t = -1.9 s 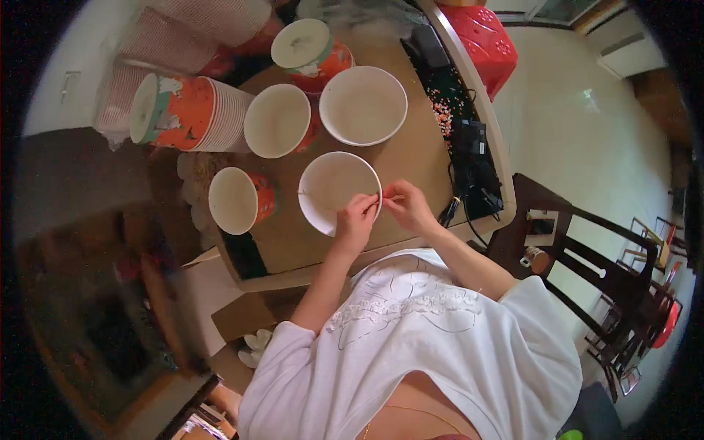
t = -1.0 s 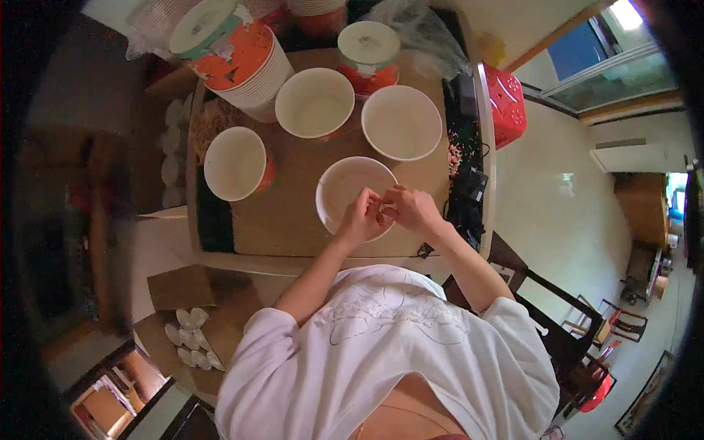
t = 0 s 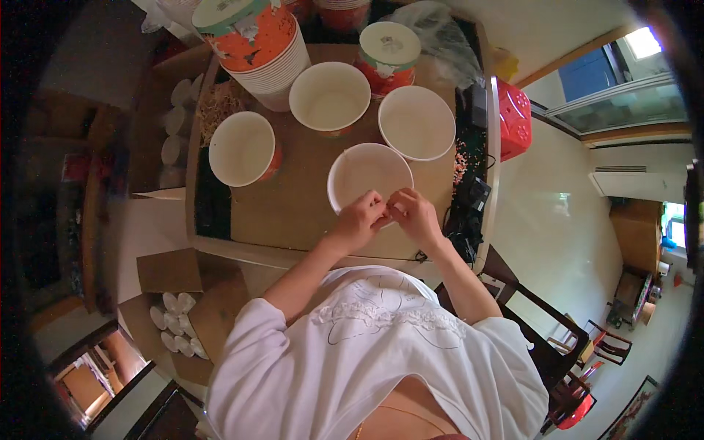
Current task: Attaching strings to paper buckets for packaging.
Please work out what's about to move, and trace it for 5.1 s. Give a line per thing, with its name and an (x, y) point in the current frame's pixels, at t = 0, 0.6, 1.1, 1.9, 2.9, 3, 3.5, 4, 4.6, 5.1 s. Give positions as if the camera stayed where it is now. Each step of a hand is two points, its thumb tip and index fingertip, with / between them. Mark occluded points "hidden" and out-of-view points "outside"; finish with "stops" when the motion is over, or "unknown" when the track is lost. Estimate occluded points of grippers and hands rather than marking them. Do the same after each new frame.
orange paper bucket with white inside: (370, 183) (363, 192) (363, 192) (363, 191) (365, 200) (365, 200) (367, 199) (360, 208) (364, 218) (373, 223)
thin tan string: (387, 210) (389, 208) (386, 208) (384, 210) (381, 208) (381, 208) (385, 210) (388, 223) (391, 227) (396, 229)
left hand: (387, 218)/(383, 214) (383, 203)/(386, 210) (382, 211)/(382, 208) (378, 206)/(377, 205) (371, 200)/(371, 200) (371, 202)/(371, 202) (380, 209)/(378, 205) (375, 224)/(374, 220) (384, 231)/(382, 229) (377, 246)/(377, 244)
right hand: (392, 210)/(391, 207) (395, 214)/(394, 208) (392, 214)/(392, 209) (390, 217)/(391, 211) (391, 216)/(392, 212) (392, 215)/(393, 210) (391, 216)/(393, 209) (399, 227)/(399, 220) (394, 230)/(397, 222) (409, 218)/(410, 215)

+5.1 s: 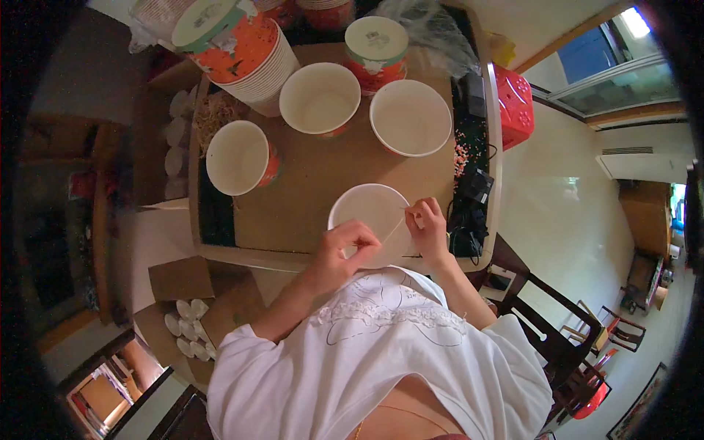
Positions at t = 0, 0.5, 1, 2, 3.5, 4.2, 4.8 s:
orange paper bucket with white inside: (371, 223) (368, 220) (377, 236) (396, 150) (375, 48) stops
thin tan string: (394, 229) (404, 197) (346, 202) hidden hidden hidden hidden
left hand: (374, 247)/(374, 246) (327, 206)/(327, 194) (341, 198)/(344, 210) (339, 149)/(336, 116) (233, 208)/(232, 208) (244, 190)/(241, 189) (353, 244)/(351, 239)
right hand: (408, 215)/(409, 212) (410, 198)/(411, 196) (398, 203)/(398, 191) (451, 147)/(444, 114) (504, 299)/(498, 298) (449, 415)/(439, 438) (349, 230)/(344, 234)

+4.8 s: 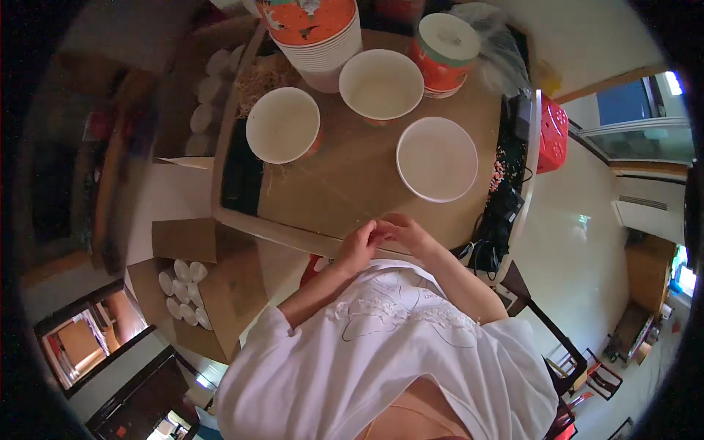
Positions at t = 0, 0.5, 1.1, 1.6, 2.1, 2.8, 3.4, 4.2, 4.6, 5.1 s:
orange paper bucket with white inside: (437, 159) (437, 159) (437, 159) (437, 159) (417, 161) (409, 185) (403, 184) (400, 184) (386, 173) (390, 188)
thin tan string: (374, 230) (400, 217) (449, 207) (466, 195) (487, 171) (452, 186) (448, 186) (445, 184) (463, 182) (460, 185)
left hand: (383, 237)/(381, 232) (368, 246)/(367, 244) (411, 257)/(415, 252) (296, 420)/(309, 418) (412, 208)/(414, 203) (438, 192)/(450, 181) (443, 181)/(437, 193) (441, 182)/(436, 184) (412, 203)/(409, 175) (405, 207)/(411, 197)
right hand: (382, 222)/(374, 225) (424, 210)/(420, 217) (460, 205)/(453, 205) (471, 194)/(469, 197) (492, 176)/(490, 176) (453, 190)/(451, 191) (450, 193)/(449, 192) (450, 187)/(449, 187) (429, 185)/(429, 181) (418, 200)/(424, 192)

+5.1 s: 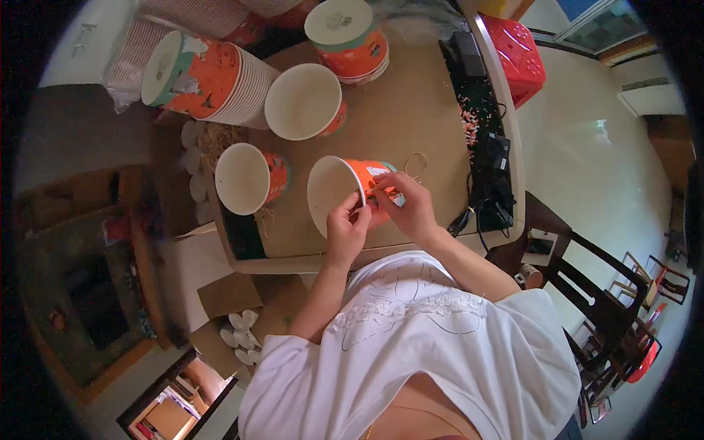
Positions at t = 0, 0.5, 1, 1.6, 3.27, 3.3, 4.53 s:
orange paper bucket with white inside: (347, 196) (348, 195) (349, 194) (347, 187) (360, 169) stops
thin tan string: (416, 161) (415, 159) (415, 159) (413, 158) (388, 173) stops
left hand: (369, 207)/(372, 195) (375, 206)/(376, 188) (379, 201)/(378, 185) (376, 191)/(377, 183) (389, 189)/(398, 180) (390, 188)/(398, 178) (384, 167)/(389, 169)
right hand: (379, 195)/(380, 185) (384, 195)/(384, 184) (385, 195)/(386, 184) (392, 191)/(391, 183) (393, 163)/(392, 163) (393, 163)/(392, 163) (400, 176)/(394, 167)

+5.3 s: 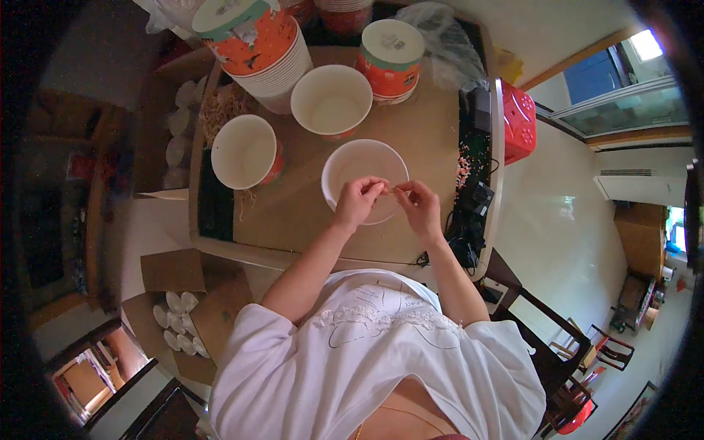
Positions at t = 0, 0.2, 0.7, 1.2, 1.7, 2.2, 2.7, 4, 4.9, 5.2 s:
orange paper bucket with white inside: (365, 180) (364, 181) (364, 180) (366, 180) (365, 188) (362, 190) (362, 188) (399, 180) (393, 169) (393, 169)
thin tan string: (391, 189) (392, 189) (390, 190) (388, 190) (391, 186) (395, 185) (397, 208) (379, 210) (374, 217) (413, 221)
left hand: (384, 188)/(387, 187) (386, 190)/(389, 187) (384, 187)/(384, 186) (381, 183)/(380, 182) (385, 183)/(385, 187) (390, 184)/(387, 188) (390, 211)/(387, 212) (362, 238)/(361, 240) (370, 231)/(372, 231) (366, 210)/(372, 202)
right hand: (397, 192)/(397, 191) (396, 192)/(397, 191) (394, 195)/(395, 191) (394, 195)/(395, 192) (395, 192)/(396, 190) (396, 192)/(398, 189) (404, 210)/(406, 206) (399, 138)/(392, 131) (432, 216)/(430, 208) (424, 236)/(428, 229)

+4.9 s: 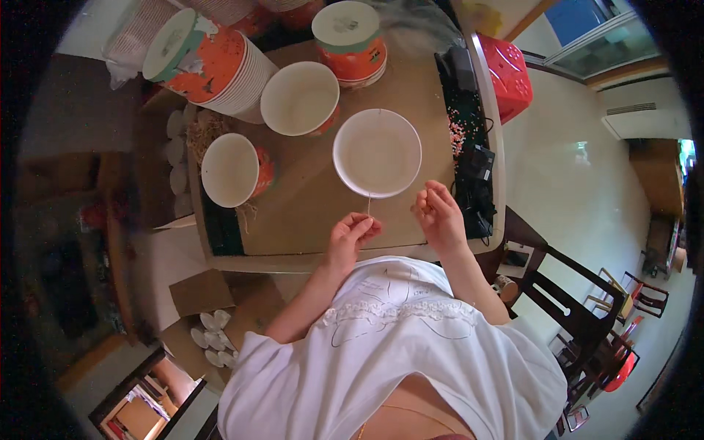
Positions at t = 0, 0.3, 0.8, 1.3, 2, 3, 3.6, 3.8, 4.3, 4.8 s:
orange paper bucket with white inside: (377, 153) (378, 153) (381, 152) (380, 153) (380, 153) (371, 166) (372, 168) (371, 166) (362, 173) (361, 172)
thin tan string: (370, 206) (406, 203) (396, 210) (394, 219) (397, 215) (383, 185) (387, 191) (388, 191) (399, 192) (390, 183)
left hand: (367, 221)/(369, 221) (359, 201)/(363, 191) (364, 194)/(376, 184) (396, 234)/(404, 227) (383, 212)/(380, 206) (385, 186)/(391, 174) (386, 195)/(396, 173) (388, 197)/(398, 175) (393, 193)/(396, 187) (391, 184)/(386, 180)
right hand: (429, 193)/(424, 185) (419, 217)/(422, 209) (402, 237)/(402, 227) (409, 231)/(412, 224) (402, 227)/(404, 226) (402, 186)/(406, 184) (405, 189)/(409, 184) (406, 190)/(410, 184) (403, 194)/(406, 189) (398, 181)/(398, 177)

